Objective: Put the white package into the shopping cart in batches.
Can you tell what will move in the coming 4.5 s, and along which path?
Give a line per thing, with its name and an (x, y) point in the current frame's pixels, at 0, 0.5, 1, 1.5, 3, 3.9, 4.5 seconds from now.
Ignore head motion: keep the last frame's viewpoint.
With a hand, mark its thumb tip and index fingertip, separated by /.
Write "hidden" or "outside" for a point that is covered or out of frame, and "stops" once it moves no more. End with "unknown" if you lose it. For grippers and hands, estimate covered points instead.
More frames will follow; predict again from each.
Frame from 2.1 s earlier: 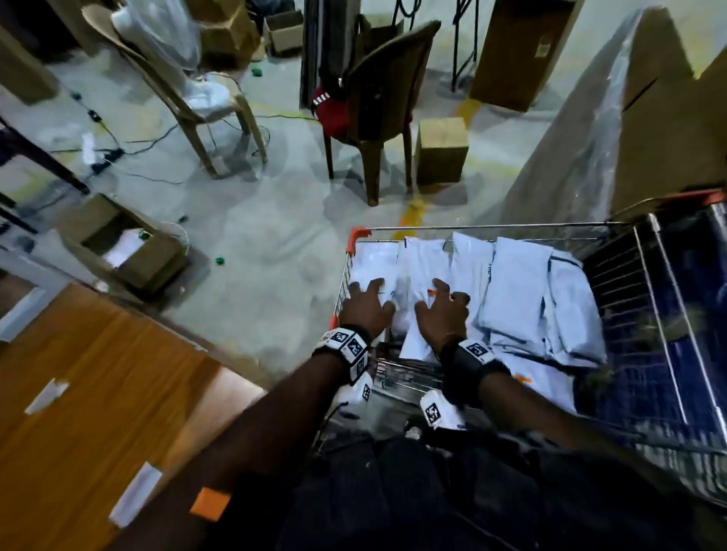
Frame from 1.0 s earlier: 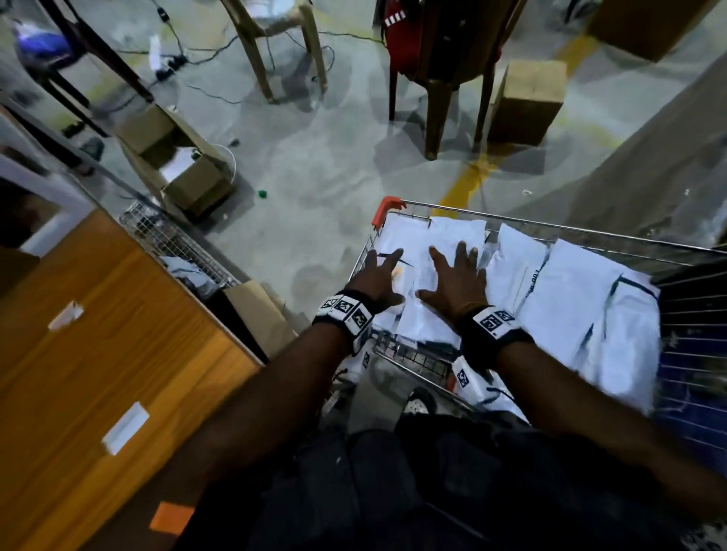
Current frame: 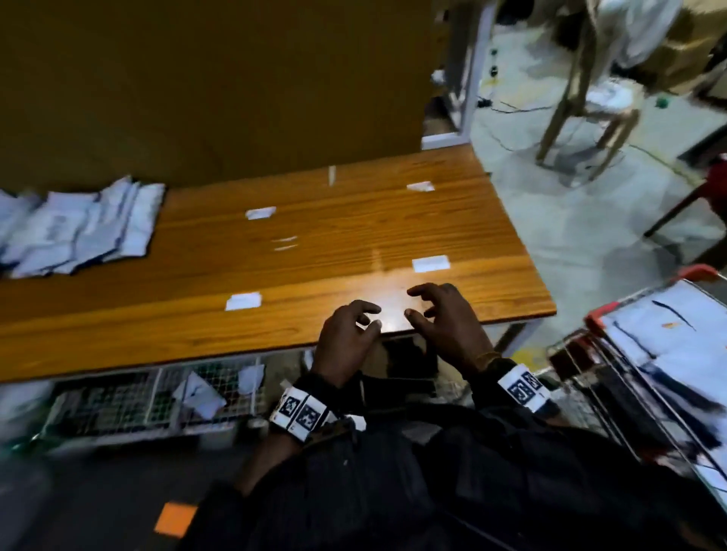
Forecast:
white package with barcode: (104, 218) (104, 218) (104, 218) (104, 218) (66, 214) (66, 236) (115, 248)
plain white package: hidden (119, 218) (119, 218) (119, 218) (105, 215) (148, 219) (163, 234)
narrow white package with barcode: (141, 219) (141, 219) (141, 219) (141, 219) (141, 219) (159, 222) (187, 229)
left hand: (376, 324)/(380, 313) (241, 345)/(242, 332) (170, 304)/(168, 292) (131, 271)/(125, 258) (76, 217)/(59, 199) (81, 227)/(66, 212) (123, 261)/(121, 228)
right hand: (405, 315)/(406, 294) (256, 338)/(258, 317) (175, 294)/(172, 277) (147, 272)/(142, 257) (99, 225)/(108, 201) (115, 236)/(127, 204) (119, 240)/(168, 219)

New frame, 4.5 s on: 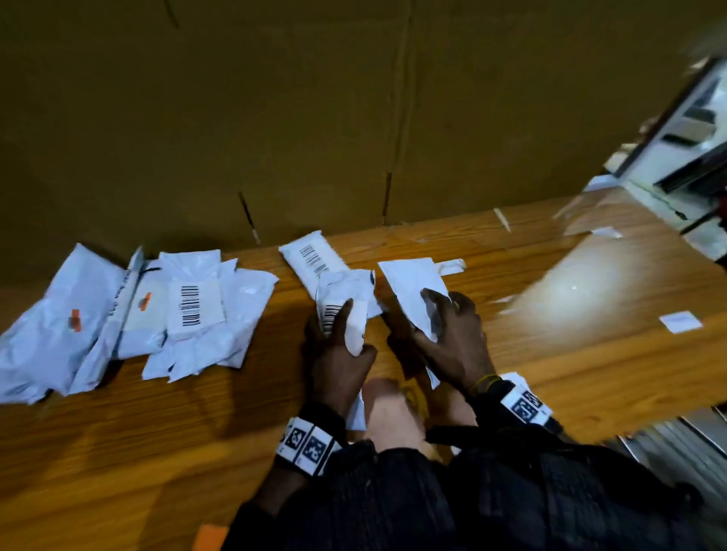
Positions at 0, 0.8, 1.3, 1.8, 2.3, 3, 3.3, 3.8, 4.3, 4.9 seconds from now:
white package with barcode: (344, 329) (723, 441) outside outside outside outside outside outside outside outside
plain white package: (420, 309) outside outside outside outside outside hidden hidden hidden hidden
left hand: (372, 348)/(351, 302) (716, 465)/(703, 401) outside outside outside outside outside outside outside outside
right hand: (409, 328)/(429, 291) outside outside outside outside outside outside outside outside outside

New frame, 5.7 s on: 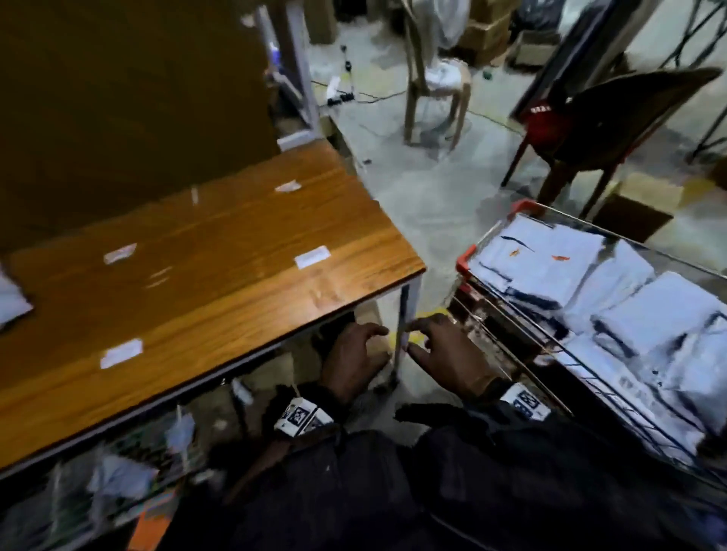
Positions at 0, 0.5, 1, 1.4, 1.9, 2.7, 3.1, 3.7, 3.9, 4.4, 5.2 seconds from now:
narrow white package with barcode: (10, 300) (10, 300) (10, 300) (10, 300) (3, 296) (32, 297) (47, 302) (84, 330) (95, 337) (199, 380) (394, 467)
plain white package: hidden outside outside outside outside outside outside outside outside (98, 398) (319, 429)
left hand: (386, 353)/(386, 334) (166, 430)/(164, 408) (14, 456)/(9, 438) outside outside outside outside outside outside (104, 419)/(105, 368) (319, 465)/(339, 402)
right hand: (401, 347)/(400, 331) (177, 425)/(176, 399) (19, 446)/(20, 426) outside outside outside outside outside outside/(5, 319) (105, 428)/(134, 369) (346, 495)/(403, 468)

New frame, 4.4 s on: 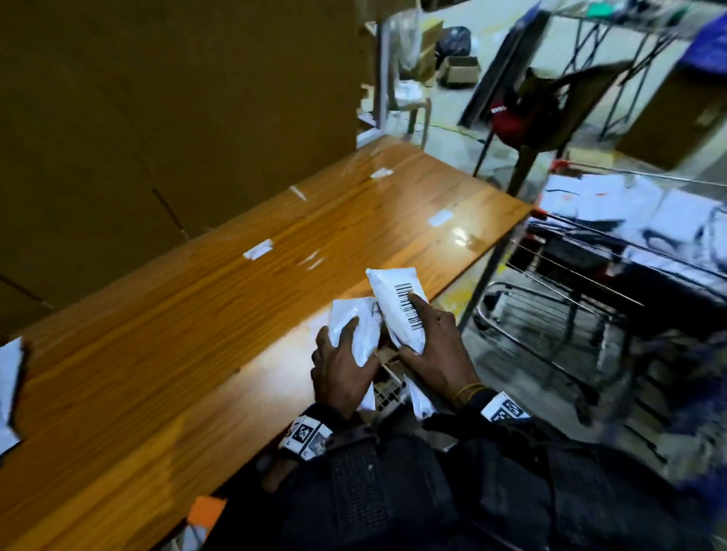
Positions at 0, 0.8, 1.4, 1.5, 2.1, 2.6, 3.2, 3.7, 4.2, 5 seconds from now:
narrow white package with barcode: (404, 326) (611, 338) (672, 280) (676, 276) outside outside outside outside outside outside
plain white package: (354, 344) (547, 320) (608, 258) (612, 253) (670, 226) (716, 204) (702, 219) stops
left hand: (378, 354)/(354, 316) (570, 338)/(554, 296) (626, 267)/(615, 237) (629, 262)/(619, 233) (688, 232)/(674, 207) outside outside/(706, 208) (689, 214)/(658, 200) (663, 209)/(644, 187) (642, 223)/(619, 202)
right hand: (404, 348)/(416, 293) (608, 345)/(646, 309) (666, 280)/(704, 250) (672, 276)/(710, 247) (722, 250)/outside outside outside (706, 224)/(721, 211) (700, 219)/(719, 197) (680, 216)/(681, 201)

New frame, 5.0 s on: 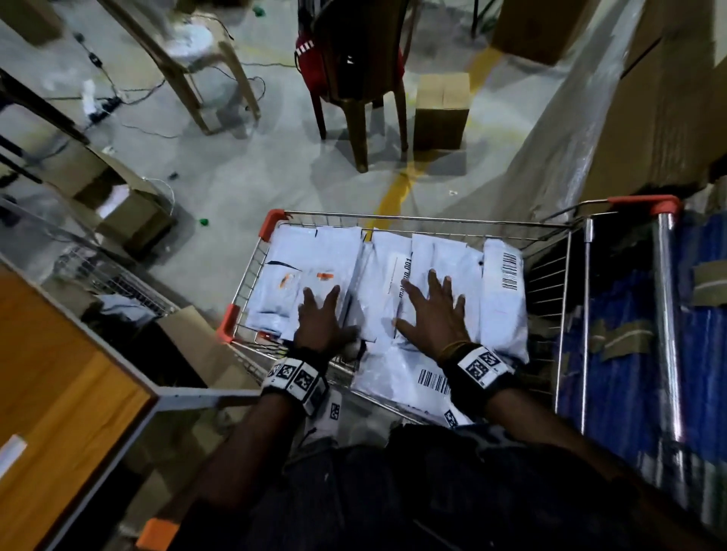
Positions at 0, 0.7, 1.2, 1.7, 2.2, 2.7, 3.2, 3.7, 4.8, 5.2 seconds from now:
left hand: (356, 328)/(334, 288) (184, 529)/(175, 493) outside outside outside outside outside outside outside outside
right hand: (394, 318)/(404, 279) (193, 520)/(202, 475) outside outside outside outside outside outside outside outside

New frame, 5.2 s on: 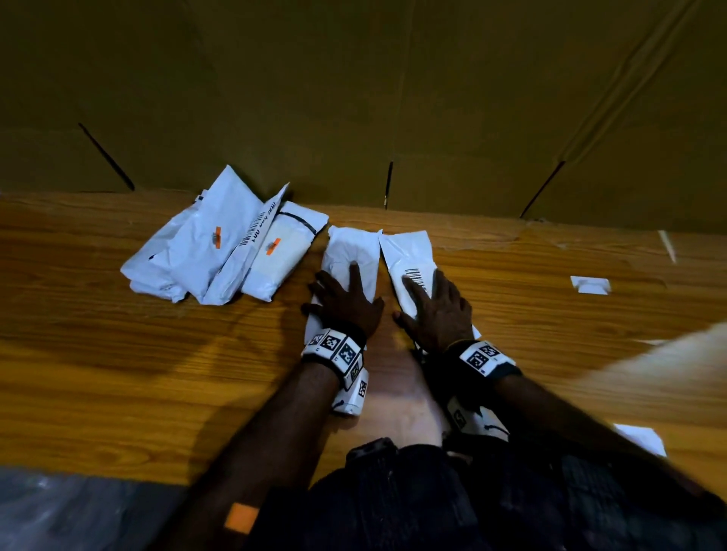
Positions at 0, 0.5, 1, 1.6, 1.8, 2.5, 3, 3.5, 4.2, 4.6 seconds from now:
white package with barcode label: (418, 286) (441, 318) (564, 407) outside outside outside outside outside outside outside
crumpled white package: (345, 282) (368, 299) (484, 389) outside outside outside outside outside outside outside
left hand: (382, 297)/(350, 261) (385, 318)/(374, 285) (516, 427)/(504, 383) outside outside outside outside outside outside outside
right hand: (395, 311)/(409, 275) (436, 350)/(450, 314) (583, 466)/(581, 409) outside outside outside outside outside outside outside

